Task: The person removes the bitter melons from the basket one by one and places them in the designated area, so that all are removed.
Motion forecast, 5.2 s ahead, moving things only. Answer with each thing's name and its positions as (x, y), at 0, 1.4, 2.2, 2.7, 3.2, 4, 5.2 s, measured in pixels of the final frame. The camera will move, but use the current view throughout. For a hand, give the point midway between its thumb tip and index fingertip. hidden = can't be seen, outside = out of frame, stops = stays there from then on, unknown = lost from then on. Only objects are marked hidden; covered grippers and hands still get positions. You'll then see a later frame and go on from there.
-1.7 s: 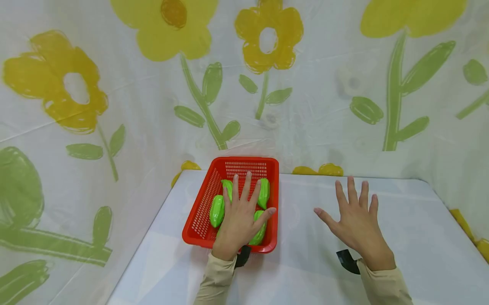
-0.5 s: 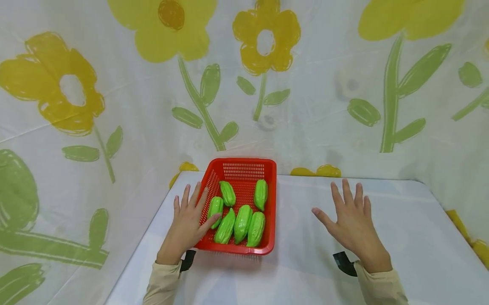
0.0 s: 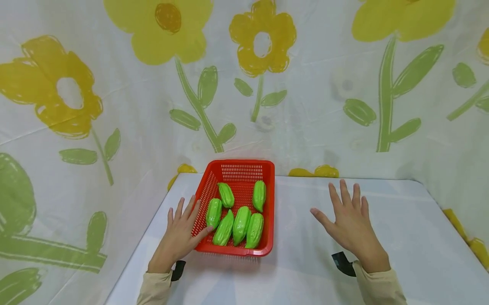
right hand: (321, 197) (305, 196) (274, 170) (255, 162) (240, 170) (231, 183) (229, 191)

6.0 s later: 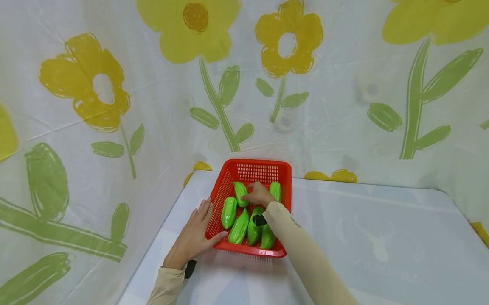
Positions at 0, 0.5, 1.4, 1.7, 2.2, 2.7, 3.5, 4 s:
green bitter melon: (241, 194) (241, 194) (244, 184) (247, 180) (260, 176) (271, 176) (290, 179) (305, 184)
right hand: (242, 194) (242, 194) (247, 185) (251, 183) (265, 178) (275, 180) (297, 182) (312, 189)

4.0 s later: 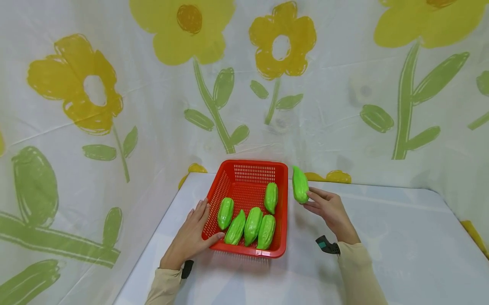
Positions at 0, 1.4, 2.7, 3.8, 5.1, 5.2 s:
green bitter melon: (300, 185) (311, 191) (311, 200) (307, 203) stops
right hand: (307, 190) (316, 196) (315, 206) (311, 209) (319, 206) (320, 205)

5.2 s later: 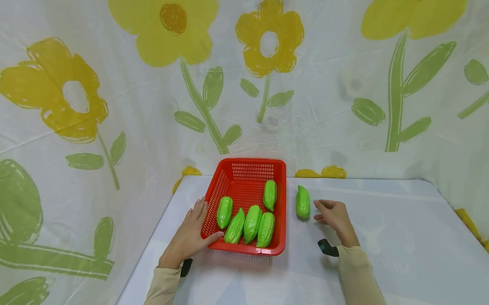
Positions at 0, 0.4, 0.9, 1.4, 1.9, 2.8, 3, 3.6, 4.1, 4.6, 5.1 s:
right hand: (316, 202) (324, 196) (319, 181) (295, 170) (260, 169) (232, 187) (229, 190) (226, 197) (225, 200) (221, 209) (221, 214)

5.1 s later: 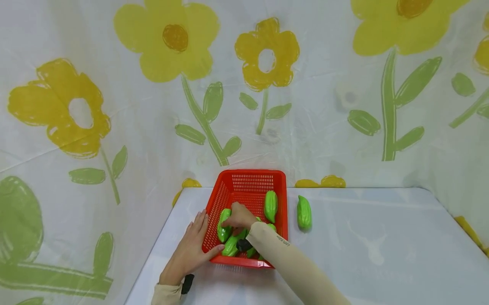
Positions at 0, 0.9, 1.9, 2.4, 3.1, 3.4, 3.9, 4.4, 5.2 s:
green bitter melon: (225, 225) (225, 226) (227, 215) (229, 209) (234, 205) (237, 203) (252, 198) (262, 195) (280, 193)
right hand: (222, 225) (225, 219) (229, 208) (233, 203) (238, 199) (242, 197) (257, 191) (267, 190) (286, 188)

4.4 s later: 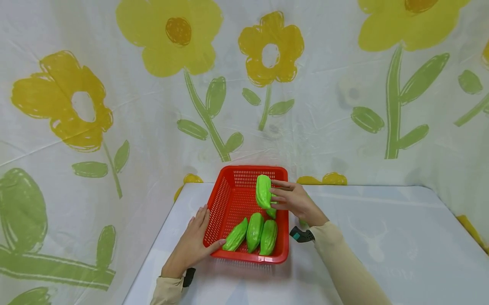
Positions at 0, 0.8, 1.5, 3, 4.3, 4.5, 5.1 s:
green bitter melon: (264, 191) (281, 190) (297, 192) (319, 201) (322, 213) stops
right hand: (269, 186) (287, 185) (304, 187) (326, 199) (328, 210) stops

